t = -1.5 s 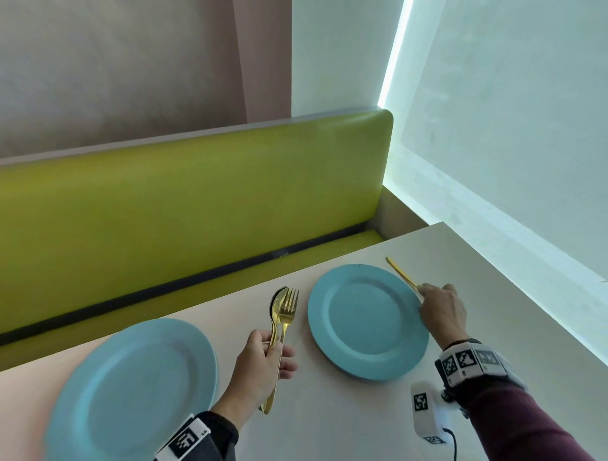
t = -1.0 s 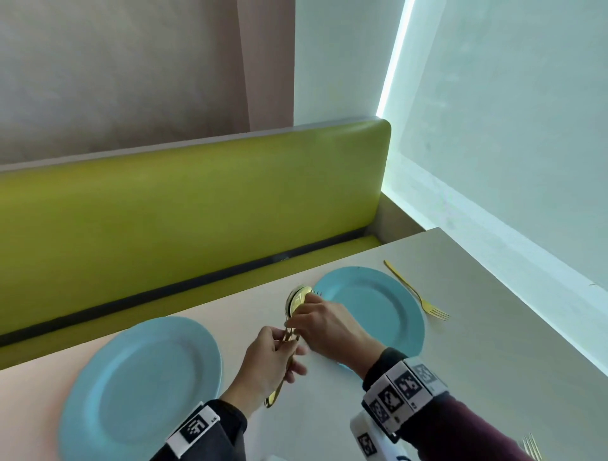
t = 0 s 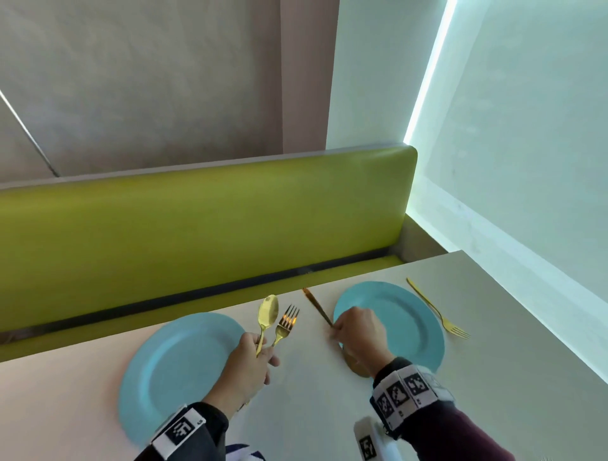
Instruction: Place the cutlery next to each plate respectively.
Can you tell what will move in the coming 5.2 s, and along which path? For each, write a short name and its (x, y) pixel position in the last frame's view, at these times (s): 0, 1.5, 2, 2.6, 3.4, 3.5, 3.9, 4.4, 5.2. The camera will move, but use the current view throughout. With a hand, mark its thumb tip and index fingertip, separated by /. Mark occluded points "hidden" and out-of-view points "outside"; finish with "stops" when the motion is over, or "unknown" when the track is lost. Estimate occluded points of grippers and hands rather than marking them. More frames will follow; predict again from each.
gold spoon: (334, 329) (322, 332) (323, 338) stops
gold spoon: (261, 337) (234, 348) (248, 363) (283, 353) (265, 362) stops
gold fork: (274, 344) (244, 353) (253, 374) (207, 352) (190, 370) (187, 374) (126, 440) (110, 423) (104, 403)
left hand: (269, 340)/(270, 340) (236, 354)/(241, 352) (251, 360)/(251, 371) (205, 351)/(207, 350) (187, 370)/(188, 368) (181, 377)/(183, 370) (120, 444)/(115, 423) outside outside
right hand: (334, 333)/(335, 329) (319, 328)/(323, 328) (255, 350)/(251, 352) (280, 346)/(296, 345) (260, 335)/(267, 350) (243, 331)/(244, 338) (114, 441)/(114, 438) (98, 415)/(115, 414) (98, 388)/(106, 388)

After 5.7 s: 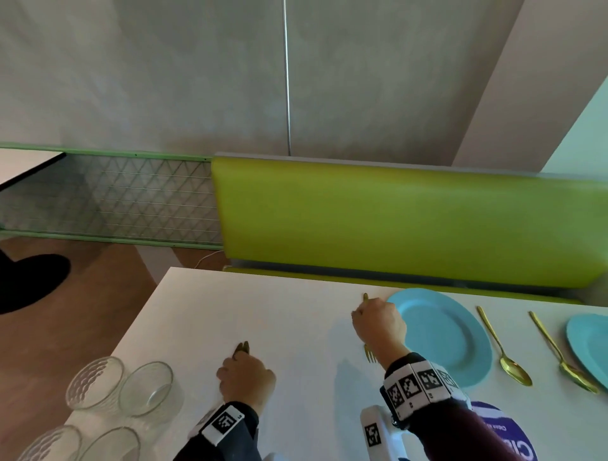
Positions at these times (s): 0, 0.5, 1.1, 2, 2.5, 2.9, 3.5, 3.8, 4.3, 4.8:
gold knife: (242, 352) (235, 391) (246, 400) (306, 430) (342, 421) (374, 378) (352, 338) (355, 331) stops
gold knife: hidden (229, 398) (239, 407) (296, 441) (297, 427) (274, 334) (276, 322) (276, 324) (282, 331) (367, 457)
gold knife: hidden (232, 395) (243, 403) (301, 433) (301, 419) (276, 332) (276, 323) (276, 326) (283, 332) (361, 445)
gold knife: hidden (232, 395) (243, 403) (296, 431) (297, 418) (271, 332) (272, 323) (272, 326) (278, 331) (356, 442)
left hand: (261, 369)/(241, 357) (233, 418)/(226, 410) (229, 415)/(229, 410) (301, 439)/outside (310, 425)/(308, 444) (281, 330)/(286, 339) (280, 321)/(284, 329) (281, 323)/(284, 330) (285, 334)/(292, 335) (364, 447)/(379, 460)
right hand: (366, 310)/(364, 317) (366, 401)/(371, 429) (366, 443)/(358, 447) (324, 446)/(312, 421) (342, 443)/(336, 436) (368, 370)/(372, 369) (357, 323)/(358, 328) (364, 315)/(364, 317) (343, 304)/(345, 313) (370, 439)/(363, 442)

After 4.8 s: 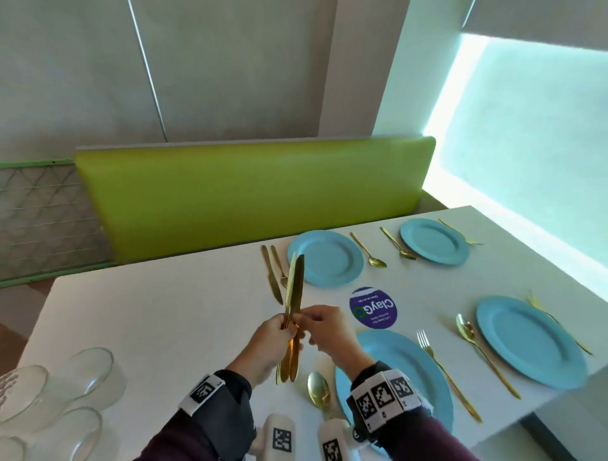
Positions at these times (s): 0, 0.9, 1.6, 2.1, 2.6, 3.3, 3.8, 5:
gold knife: (295, 318) (459, 361) (450, 363) (443, 354) (437, 346) stops
gold knife: (290, 318) (383, 325) (386, 325) (411, 295) (466, 274) (557, 316) (555, 320) (533, 282)
gold knife: (286, 318) (429, 321) (437, 320) (459, 289) (504, 259) (514, 243) (515, 245) (502, 215)
left hand: (292, 319)/(303, 321) (391, 330)/(404, 329) (396, 330)/(407, 328) (421, 299)/(436, 302) (463, 272)/(476, 275) (479, 261)/(489, 264) (482, 264)/(491, 265) (445, 217)/(432, 212)
right hand: (295, 314)/(291, 319) (461, 362)/(466, 364) (466, 362)/(460, 366) (426, 309)/(425, 310) (480, 283)/(482, 283) (571, 311)/(566, 317) (571, 318)/(563, 319) (493, 225)/(489, 227)

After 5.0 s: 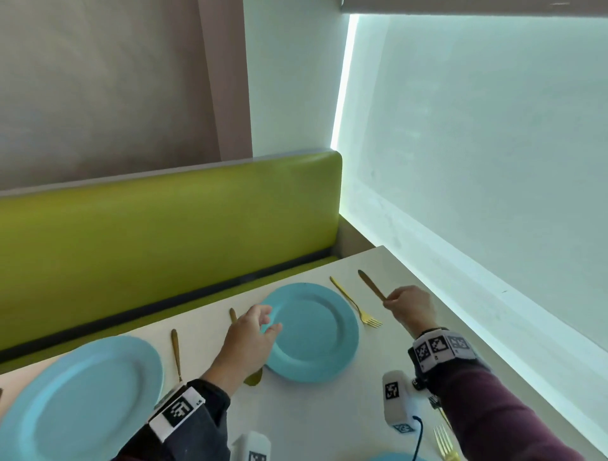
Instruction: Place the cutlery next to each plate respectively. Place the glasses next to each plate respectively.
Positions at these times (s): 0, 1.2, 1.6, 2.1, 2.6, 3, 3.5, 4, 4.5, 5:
gold knife: (385, 299) (358, 294) (353, 290) (334, 313) (295, 358) stops
left hand: (280, 320)/(271, 303) (260, 321)/(263, 311) (251, 324)/(254, 314) (206, 339)/(212, 329) outside unknown
right hand: (386, 302)/(383, 304) (362, 296)/(359, 301) (355, 291)/(353, 296) (316, 277)/(312, 289) outside/(13, 430) outside unknown

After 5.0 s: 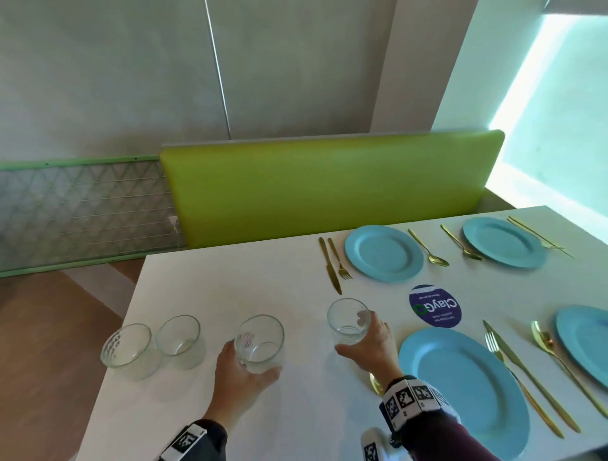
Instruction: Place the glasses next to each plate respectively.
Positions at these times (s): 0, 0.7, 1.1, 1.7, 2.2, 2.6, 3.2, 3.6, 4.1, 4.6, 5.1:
clear textured glass: (349, 322) (367, 322) (364, 317) stops
clear textured glass: (259, 344) (307, 307) (361, 269) (462, 253) (466, 277) stops
clear textured glass: (181, 341) (181, 341) (181, 341) (181, 341) (181, 341) (181, 341) (181, 341) (181, 341) (185, 339) (235, 290) (452, 223)
clear textured glass: (131, 352) (131, 352) (131, 352) (131, 352) (131, 352) (131, 352) (131, 352) (131, 352) (132, 351) (151, 303) (319, 220)
left hand: (282, 372)/(253, 337) (339, 332)/(305, 301) (382, 302)/(360, 264) (391, 255)/(390, 244) (388, 251)/(392, 247) (377, 256)/(382, 251) (248, 332)/(246, 334) (152, 395)/(134, 405) (162, 366)/(138, 346) (178, 318)/(149, 302) (346, 245)/(323, 218)
right hand: (336, 345)/(357, 315) (362, 344)/(382, 302) (365, 295)/(373, 247) (449, 263)/(467, 249) (453, 282)/(475, 275) (458, 290)/(489, 279) (293, 299)/(308, 265) (202, 377)/(229, 330) (170, 367)/(197, 323) (212, 319)/(240, 287) (421, 235)/(458, 213)

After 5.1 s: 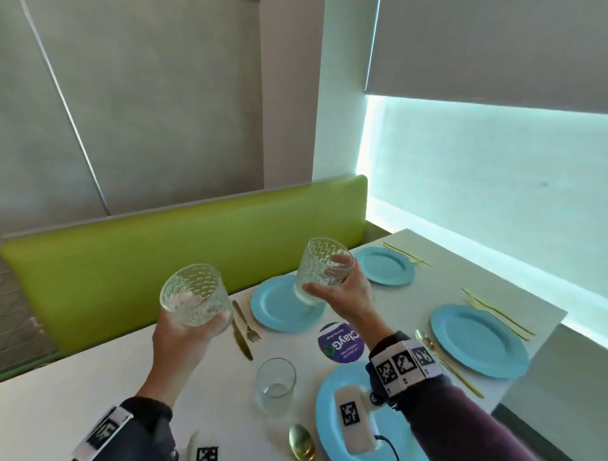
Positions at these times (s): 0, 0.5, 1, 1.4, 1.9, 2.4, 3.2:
clear textured glass: (322, 271) (415, 286) (401, 304) stops
clear textured glass: (197, 298) (327, 273) (349, 274) (346, 275) (363, 266) (400, 252) (444, 264)
left hand: (224, 320)/(205, 293) (356, 288)/(322, 272) (373, 290)/(339, 272) (362, 291)/(341, 271) (384, 282)/(358, 265) (412, 276)/(383, 249) (382, 254)/(386, 253)
right hand: (298, 290)/(325, 261) (403, 295)/(419, 282) (393, 315)/(406, 300) (395, 319)/(409, 300) (387, 283)/(388, 254) (400, 264)/(395, 244) (434, 266)/(450, 264)

